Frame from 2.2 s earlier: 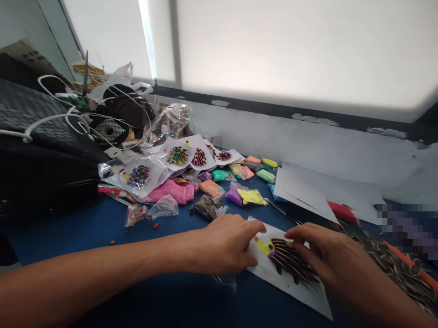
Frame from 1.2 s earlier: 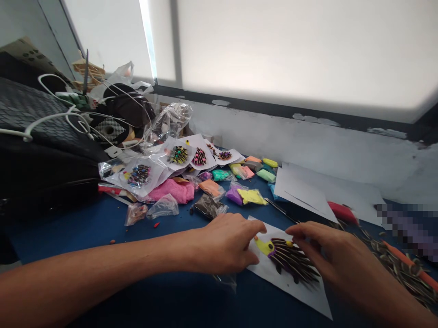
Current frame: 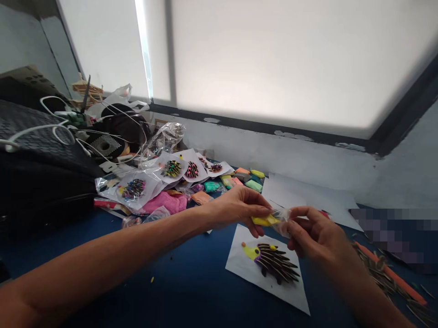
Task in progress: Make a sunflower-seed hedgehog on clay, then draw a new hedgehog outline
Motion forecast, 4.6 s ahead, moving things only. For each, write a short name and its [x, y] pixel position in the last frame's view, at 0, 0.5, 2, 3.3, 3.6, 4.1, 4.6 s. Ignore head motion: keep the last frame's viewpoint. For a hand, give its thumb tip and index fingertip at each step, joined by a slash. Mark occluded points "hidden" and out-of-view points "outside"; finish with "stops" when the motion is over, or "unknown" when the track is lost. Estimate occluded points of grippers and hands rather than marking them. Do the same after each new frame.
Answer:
clear bag of yellow clay: [270, 220] [270, 216] [246, 212] [250, 229] [252, 239] [248, 251] [244, 240]
left hand: [276, 213]/[274, 215] [270, 221]/[274, 211] [270, 197]/[260, 212] [286, 215]/[270, 225] [297, 228]/[278, 241] [297, 216]/[285, 246] [284, 228]/[285, 232]
right hand: [281, 216]/[286, 224] [280, 224]/[272, 218] [285, 217]/[285, 218] [273, 230]/[290, 249] [271, 229]/[286, 234] [274, 228]/[276, 219] [271, 230]/[273, 213]

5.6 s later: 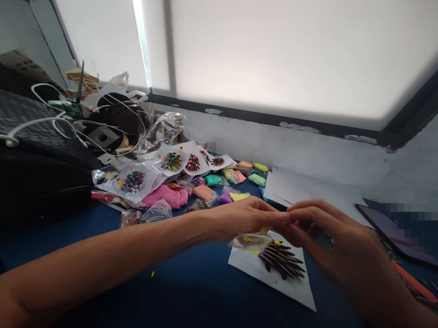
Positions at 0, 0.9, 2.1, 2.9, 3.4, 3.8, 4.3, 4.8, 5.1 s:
clear bag of yellow clay: [251, 241] [244, 233] [239, 270] [240, 272] [245, 255] [248, 245] [230, 246] [229, 265] [229, 266]
left hand: [307, 218]/[292, 241] [282, 220]/[282, 231] [277, 260]/[286, 271] [274, 261]/[283, 276] [280, 242]/[289, 251] [283, 227]/[287, 237] [264, 231]/[270, 240] [263, 244]/[269, 255] [263, 246]/[269, 258]
right hand: [284, 224]/[284, 224] [277, 249]/[285, 266] [286, 251]/[284, 258] [285, 244]/[284, 254] [279, 247]/[284, 259] [281, 238]/[291, 257] [285, 247]/[287, 258] [284, 255]/[277, 251] [281, 259]/[275, 247]

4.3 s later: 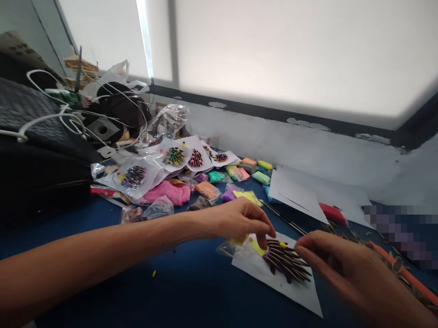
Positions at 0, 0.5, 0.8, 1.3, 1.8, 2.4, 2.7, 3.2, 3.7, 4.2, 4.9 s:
clear bag of yellow clay: [234, 247] [234, 267] [233, 268] [261, 251] [280, 233] [274, 226] [270, 225] [267, 234] [271, 235] [273, 226] [247, 242]
left hand: [271, 233]/[277, 243] [270, 247]/[276, 258] [270, 249]/[276, 262] [272, 226]/[281, 233] [277, 237]/[291, 220] [279, 227]/[279, 211] [271, 230]/[281, 210] [277, 234]/[285, 213] [275, 234]/[285, 223] [279, 227]/[282, 216] [281, 210]/[264, 236]
right hand: [293, 252]/[294, 262] [291, 259]/[283, 254] [287, 262]/[281, 250] [294, 258]/[288, 259] [291, 236]/[291, 260] [289, 229]/[281, 233] [281, 236]/[270, 225] [271, 241]/[266, 235] [275, 237]/[275, 247] [281, 230]/[281, 238] [297, 227]/[287, 221]

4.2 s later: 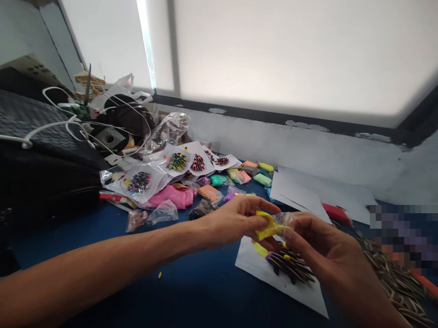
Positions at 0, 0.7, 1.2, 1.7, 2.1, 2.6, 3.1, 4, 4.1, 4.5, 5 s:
clear bag of yellow clay: [273, 225] [248, 241] [249, 242] [248, 247] [248, 247] [249, 255] [244, 267] [242, 266] [239, 277] [237, 291] [235, 296]
small yellow clay ball: hidden [290, 217] hidden hidden hidden hidden hidden hidden hidden hidden [296, 259]
left hand: [279, 226]/[282, 215] [280, 209]/[265, 235] [295, 219]/[279, 237] [290, 224]/[284, 248] [288, 233]/[291, 240] [303, 235]/[280, 255] [298, 239]/[315, 259] [279, 251]/[296, 260] [277, 263]/[296, 275] [277, 281]/[295, 295] [277, 286]/[292, 300]
right hand: [281, 229]/[282, 238] [296, 226]/[288, 221] [289, 227]/[275, 221] [292, 228]/[280, 220] [289, 224]/[280, 222] [273, 242]/[267, 225] [279, 239]/[278, 217] [297, 241]/[298, 246] [301, 248]/[300, 253] [299, 252]/[299, 260] [298, 249]/[295, 259]

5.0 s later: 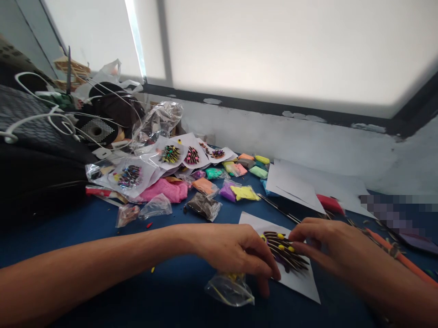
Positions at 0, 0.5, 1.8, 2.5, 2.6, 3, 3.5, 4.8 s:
clear bag of yellow clay: [231, 287] [274, 223] [272, 221] [266, 223] [265, 224] [266, 221] [270, 220] [255, 221]
left hand: [272, 276]/[286, 289] [268, 219]/[282, 211] [271, 237]/[280, 214] [277, 229]/[274, 215] [282, 231]/[273, 218] [279, 220]/[269, 216] [280, 216]/[270, 214] [259, 208]/[265, 214]
right hand: [293, 240]/[290, 249] [290, 224]/[295, 243] [284, 226]/[277, 226] [270, 235]/[264, 228] [270, 233]/[266, 235] [279, 231]/[271, 229] [283, 234]/[278, 237] [298, 213]/[296, 220]

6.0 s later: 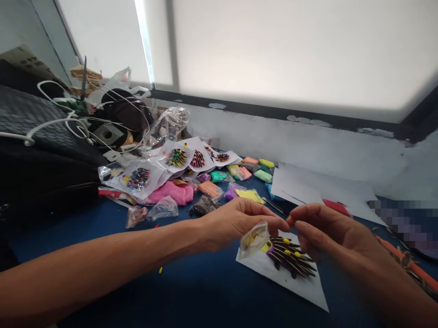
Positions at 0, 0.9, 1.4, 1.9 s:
clear bag of yellow clay: [254, 241] [251, 262] [253, 283] [246, 268]
left hand: [287, 222]/[287, 231] [292, 238]/[301, 250] [300, 233]/[322, 275] [294, 222]/[313, 251]
right hand: [292, 223]/[287, 222] [275, 241]/[273, 215] [280, 236]/[276, 216] [279, 241]/[273, 216]

